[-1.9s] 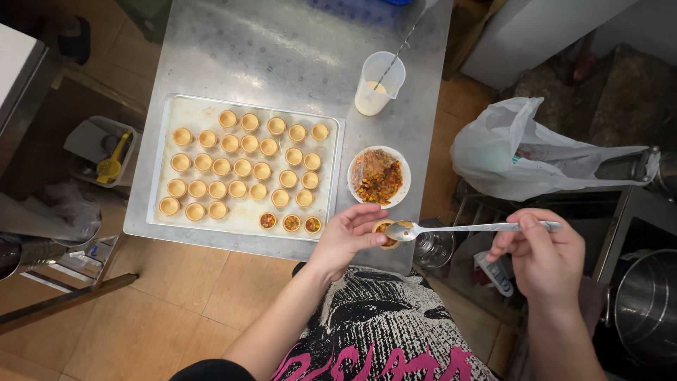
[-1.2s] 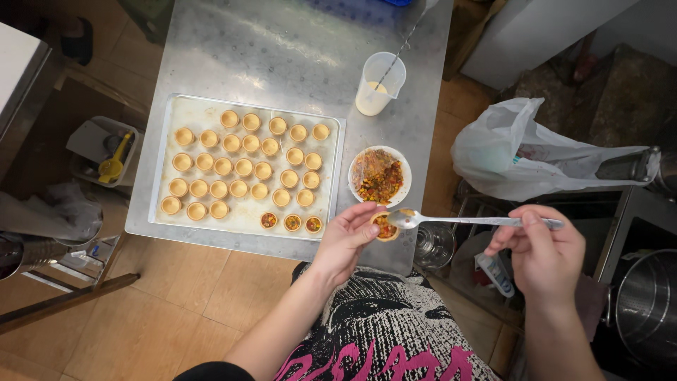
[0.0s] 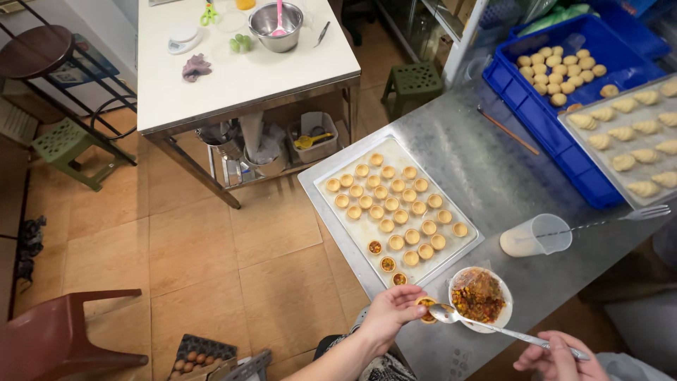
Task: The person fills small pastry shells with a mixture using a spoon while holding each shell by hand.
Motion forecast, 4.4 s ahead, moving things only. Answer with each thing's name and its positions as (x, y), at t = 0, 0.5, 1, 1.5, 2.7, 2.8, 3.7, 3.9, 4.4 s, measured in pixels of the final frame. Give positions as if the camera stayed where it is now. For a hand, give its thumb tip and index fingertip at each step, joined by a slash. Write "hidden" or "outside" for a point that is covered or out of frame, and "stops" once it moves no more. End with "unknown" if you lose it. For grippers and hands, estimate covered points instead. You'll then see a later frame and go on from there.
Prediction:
long metal spoon: (506, 331) (508, 295) (323, 205) (249, 153) (210, 165) (207, 163) (195, 162) (195, 166) (173, 150)
small round pastry shell: (426, 310) (430, 303) (249, 179) (162, 98) (84, 43) (79, 40) (71, 36) (71, 36) (69, 42)
left hand: (424, 309)/(421, 291) (423, 298)/(419, 282) (301, 218)/(303, 203) (231, 166)/(244, 156) (173, 145)/(189, 122) (169, 143)/(185, 120) (157, 140)/(177, 119) (155, 140)/(174, 120) (151, 145)/(172, 124)
right hand: (560, 343)/(546, 336) (566, 310)/(550, 310) (361, 222)/(350, 215) (273, 172)/(261, 163) (222, 171)/(218, 170) (219, 168)/(214, 167) (204, 171)/(201, 167) (206, 174)/(201, 170) (178, 152)/(179, 151)

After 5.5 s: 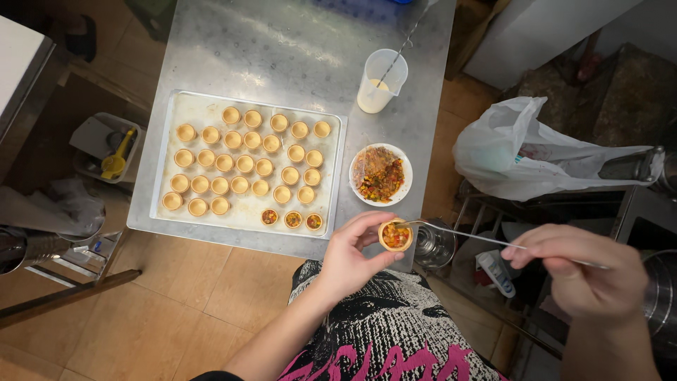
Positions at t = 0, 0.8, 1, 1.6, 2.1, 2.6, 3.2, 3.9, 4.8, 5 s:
long metal spoon: (499, 243) (465, 213) (433, 216) (439, 215) (431, 214) (453, 192) (417, 162) (422, 157) (421, 167) (426, 181)
small round pastry shell: (396, 235) (343, 218) (306, 219) (266, 216) stops
small round pastry shell: (220, 206) (220, 206) (220, 206) (220, 206) (229, 203) (269, 194) (356, 222) (417, 233) (414, 239) (396, 228)
left hand: (399, 256)/(393, 215) (353, 229)/(337, 207) (321, 223)/(299, 210) (288, 219)/(261, 206) (257, 213)/(238, 194) (300, 212)/(271, 193) (373, 249)/(348, 217) (400, 244)/(370, 221) (394, 247)/(368, 224) (379, 245)/(358, 218)
right hand: (552, 255)/(535, 248) (513, 215)/(500, 210) (474, 208)/(464, 207) (477, 205)/(466, 205) (470, 203)/(459, 202) (493, 191)/(480, 189) (441, 165)/(435, 162) (432, 159)/(429, 157) (439, 155)/(433, 160) (448, 171)/(441, 173)

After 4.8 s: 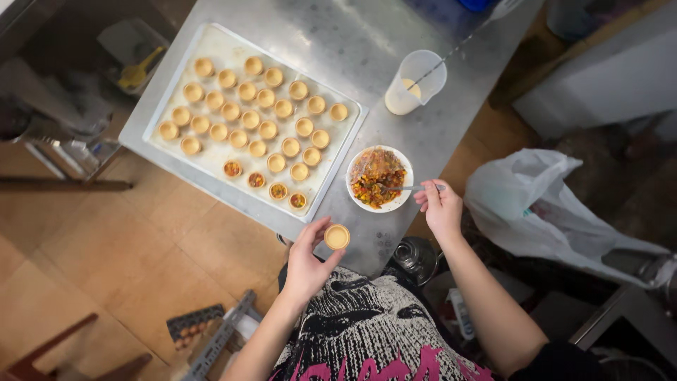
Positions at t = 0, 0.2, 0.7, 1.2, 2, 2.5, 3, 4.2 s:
long metal spoon: (407, 188) (406, 203) (433, 223) (461, 233) (479, 246) (522, 281) (500, 284) (463, 288)
small round pastry shell: (336, 237) (326, 224) (333, 200) (389, 232) (396, 248) (388, 266) (387, 277) (384, 259)
left hand: (343, 249)/(328, 216) (329, 241)/(322, 206) (342, 213)/(340, 178) (395, 242)/(400, 193) (399, 257)/(405, 204) (395, 267)/(406, 216) (393, 276)/(405, 225) (385, 261)/(393, 213)
right hand: (429, 184)/(422, 186) (431, 203)/(423, 203) (474, 235)/(463, 232) (505, 233)/(493, 231) (514, 246)/(507, 240) (589, 291)/(566, 287) (557, 297)/(544, 291) (492, 321)/(493, 308)

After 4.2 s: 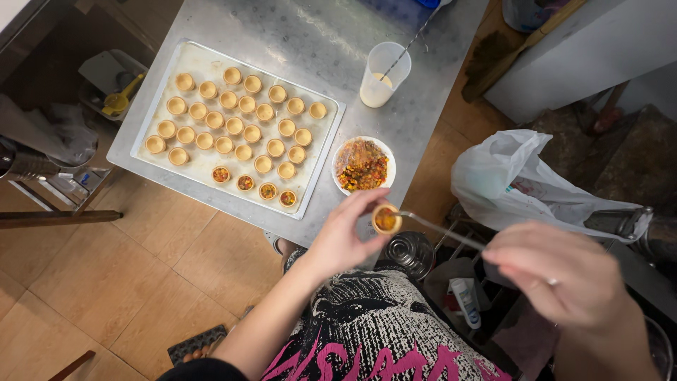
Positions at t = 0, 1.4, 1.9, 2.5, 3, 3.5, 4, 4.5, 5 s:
long metal spoon: (465, 241) (436, 176) (445, 197) (445, 220) (451, 221) (469, 225) stops
small round pastry shell: (386, 219) (339, 209) (378, 202) (369, 209) (364, 210) (368, 213) (369, 218) stops
left hand: (388, 239)/(387, 190) (345, 221)/(330, 189) (383, 218)/(369, 178) (375, 225)/(360, 181) (371, 226)/(353, 181) (373, 228)/(359, 185) (374, 234)/(361, 189) stops
right hand: (498, 266)/(495, 253) (472, 171)/(462, 172) (481, 193)/(471, 192) (477, 226)/(473, 224) (491, 226)/(482, 222) (526, 232)/(514, 230) (504, 231)/(492, 228) (506, 233)/(497, 229) (510, 230)/(499, 226)

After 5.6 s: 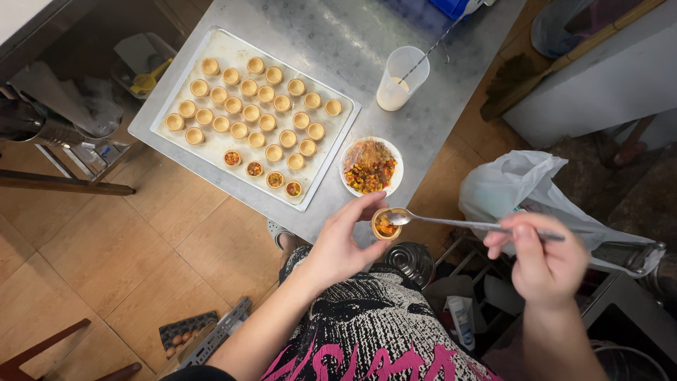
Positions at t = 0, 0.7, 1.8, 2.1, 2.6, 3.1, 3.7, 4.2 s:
long metal spoon: (474, 224) (474, 200) (464, 223) (476, 223) (480, 237) (476, 238) (478, 204) (424, 197)
small round pastry shell: (386, 224) (370, 218) (370, 219) (371, 220) (374, 220) (374, 222) (364, 207) (361, 183)
left hand: (387, 244)/(382, 193) (372, 235)/(365, 189) (374, 237)/(363, 191) (374, 238)/(363, 192) (376, 238)/(366, 190) (377, 242)/(367, 193) (370, 222)/(362, 181) (365, 196)/(362, 158)
right hand: (524, 228)/(510, 223) (527, 208)/(515, 202) (527, 223)/(509, 221) (539, 223)/(521, 223) (537, 241)/(521, 239) (529, 244)/(518, 239) (537, 214)/(519, 217) (469, 214)/(460, 208)

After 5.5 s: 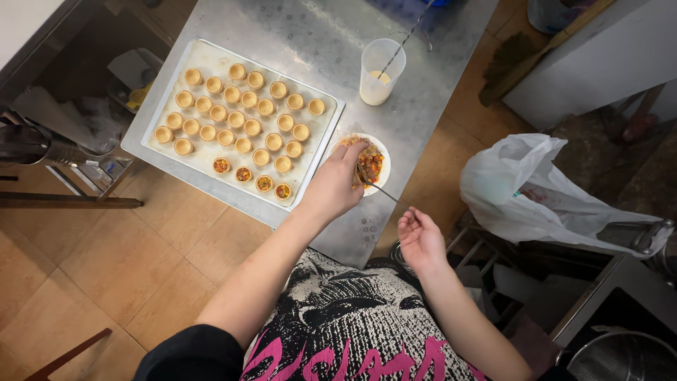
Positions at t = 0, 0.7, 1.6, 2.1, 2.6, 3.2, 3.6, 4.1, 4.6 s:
long metal spoon: (389, 196) (387, 196) (448, 202) (477, 215) (478, 246) (474, 239) (464, 231) (476, 229) (478, 230)
small round pastry shell: (359, 175) (359, 173) (368, 186) (379, 195) (378, 201) (377, 206) (378, 207) stops
left hand: (360, 187)/(363, 143) (353, 184)/(363, 142) (376, 203)/(362, 163) (384, 211)/(366, 172) (381, 219)/(368, 179) (381, 224)/(369, 180) stops
right hand: (418, 212)/(412, 211) (415, 211)/(409, 211) (507, 219)/(494, 211) (553, 236)/(541, 231) (527, 269)/(520, 258) (538, 268)/(527, 254) (520, 259)/(511, 248) (544, 255)/(531, 244) (532, 258)/(528, 245)

